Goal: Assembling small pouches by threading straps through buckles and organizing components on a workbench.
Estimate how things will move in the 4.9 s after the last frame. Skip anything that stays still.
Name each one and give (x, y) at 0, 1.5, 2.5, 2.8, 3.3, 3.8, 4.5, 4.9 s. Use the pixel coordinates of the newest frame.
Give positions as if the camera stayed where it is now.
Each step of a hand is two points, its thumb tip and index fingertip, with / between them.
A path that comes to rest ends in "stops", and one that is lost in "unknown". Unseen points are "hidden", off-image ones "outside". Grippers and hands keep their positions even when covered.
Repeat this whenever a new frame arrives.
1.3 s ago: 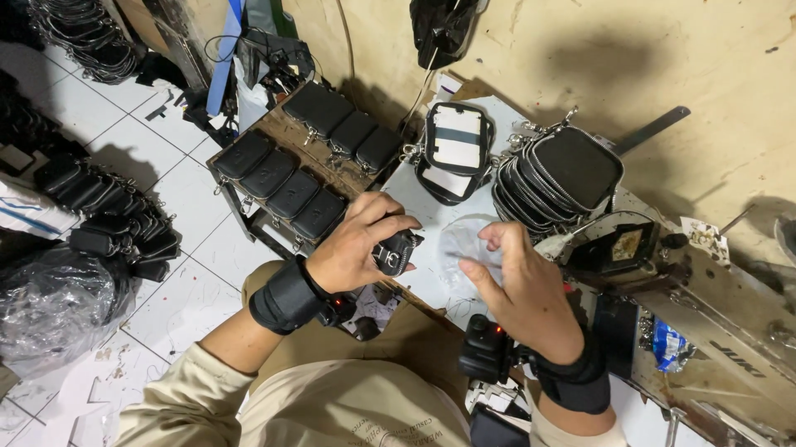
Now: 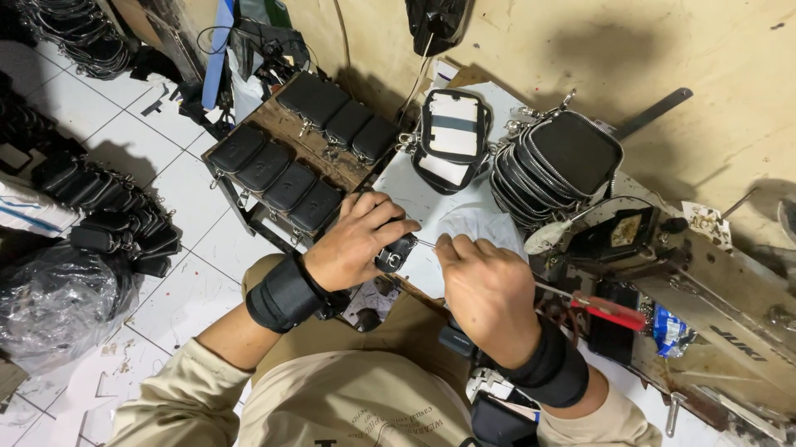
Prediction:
black zipped key pouch: (394, 252) (403, 257) (397, 244) (392, 244) (361, 239) (352, 236) (348, 240) (316, 222)
red-handled screwdriver: (547, 288) (554, 281) (559, 274) (545, 265) hidden hidden hidden hidden
left hand: (399, 262)/(414, 231) (401, 272)/(422, 233) (405, 265)/(419, 215) (404, 266)/(415, 220) (404, 263)/(391, 209) (385, 236)/(367, 193) (328, 217)/(335, 234) (315, 214)/(319, 217)
right hand: (457, 257)/(447, 244) (453, 256)/(450, 253) (465, 247)/(462, 256) (460, 240)/(449, 249) (461, 212)/(455, 216) (411, 230)/(421, 195) (389, 244)/(374, 210) (361, 218)/(342, 204)

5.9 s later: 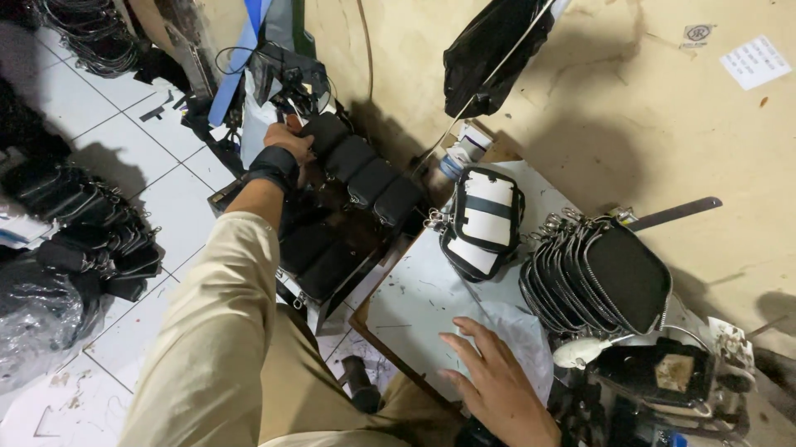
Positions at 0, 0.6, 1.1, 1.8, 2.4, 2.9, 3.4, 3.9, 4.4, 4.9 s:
black zipped key pouch: (323, 133) (333, 134) (335, 161) stops
black pouch with white lining: (488, 209) (488, 209) (488, 209) (474, 198) (490, 212) (458, 362) (444, 371) (443, 342) (448, 363) (435, 316)
left hand: (312, 136)/(297, 139) (341, 131)/(326, 121) (471, 225)/(444, 217) (452, 210)/(426, 206) (447, 204)/(441, 203) (402, 334)/(387, 274) (395, 343)/(394, 331) (391, 310)/(382, 310) (454, 431)/(453, 336) (440, 326)/(397, 265)
right hand: (450, 369)/(441, 338) (456, 371)/(449, 340) (508, 412)/(503, 401) outside/(528, 437) (519, 403)/(522, 383) (474, 355)/(478, 356) (488, 370)/(477, 361) (479, 325)/(486, 326) (467, 328)/(482, 323) (457, 327)/(482, 311)

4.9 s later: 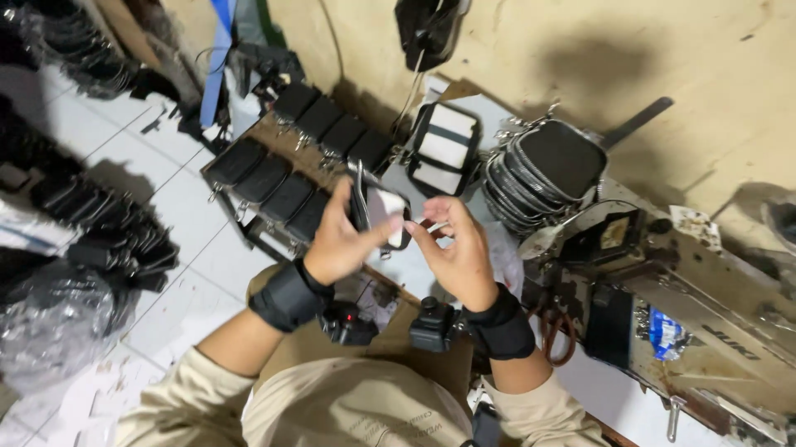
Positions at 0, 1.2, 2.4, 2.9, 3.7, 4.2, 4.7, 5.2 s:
black pouch with white lining: (382, 211) (367, 197) (380, 281) (379, 276) (390, 259) (396, 251) (393, 252) (384, 254)
thin white plastic bag: (501, 258) (501, 258) (501, 258) (501, 258) (501, 258) (501, 258) (501, 258) (451, 268)
left hand: (392, 225)/(355, 188) (390, 180)/(363, 164) (373, 329)/(409, 269) (382, 320)/(405, 269) (400, 302)/(408, 254) (404, 277)/(412, 236) (406, 276)/(404, 238) (400, 277)/(398, 241)
right hand: (408, 226)/(427, 209) (374, 258)/(366, 249) (418, 239)/(399, 242) (419, 260)/(410, 258) (402, 267)/(396, 259) (425, 247)/(428, 222) (468, 232)/(464, 220) (471, 271)/(465, 277)

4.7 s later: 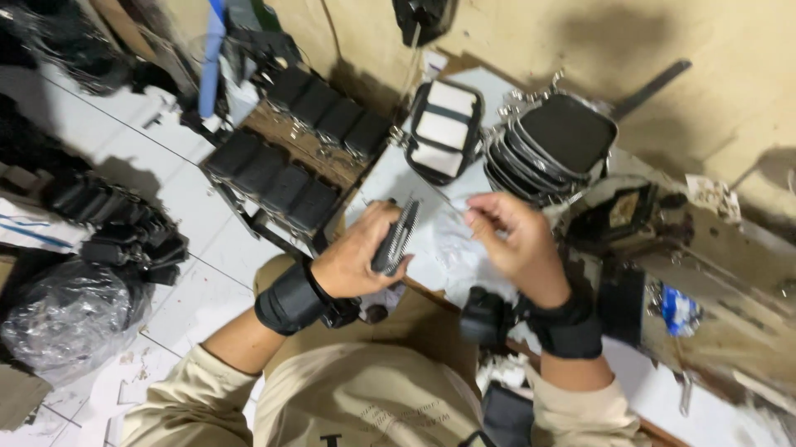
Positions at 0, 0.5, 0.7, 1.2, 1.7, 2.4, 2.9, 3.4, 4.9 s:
thin white plastic bag: (458, 252) (461, 252) (459, 248) (455, 248) (465, 253) (452, 253) (451, 248) (434, 251) (448, 254)
right hand: (473, 215)/(469, 203) (481, 253)/(475, 259) (480, 255)/(476, 258) (467, 265)/(475, 251) (483, 238)/(477, 234) (477, 253)/(471, 255) (467, 253)/(462, 249) (460, 262)/(458, 237) (495, 250)/(495, 252)

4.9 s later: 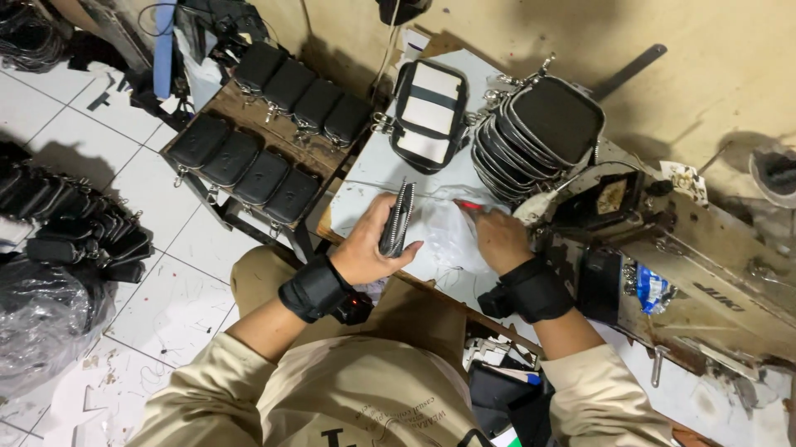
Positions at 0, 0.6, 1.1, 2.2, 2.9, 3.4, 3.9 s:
black pouch with white lining: (397, 221) (400, 226) (413, 234) (410, 240) (401, 242) stops
thin white plastic bag: (448, 233) (455, 263) (455, 263) (455, 263) hidden hidden hidden
left hand: (416, 243)/(407, 205) (420, 250)/(412, 211) (415, 214)/(413, 200) stops
right hand: (482, 226)/(481, 228) (460, 219)/(457, 215) (427, 213)/(423, 210) (432, 215)/(431, 213) (428, 219)/(422, 205) (430, 212)/(421, 199) (427, 208)/(420, 201)

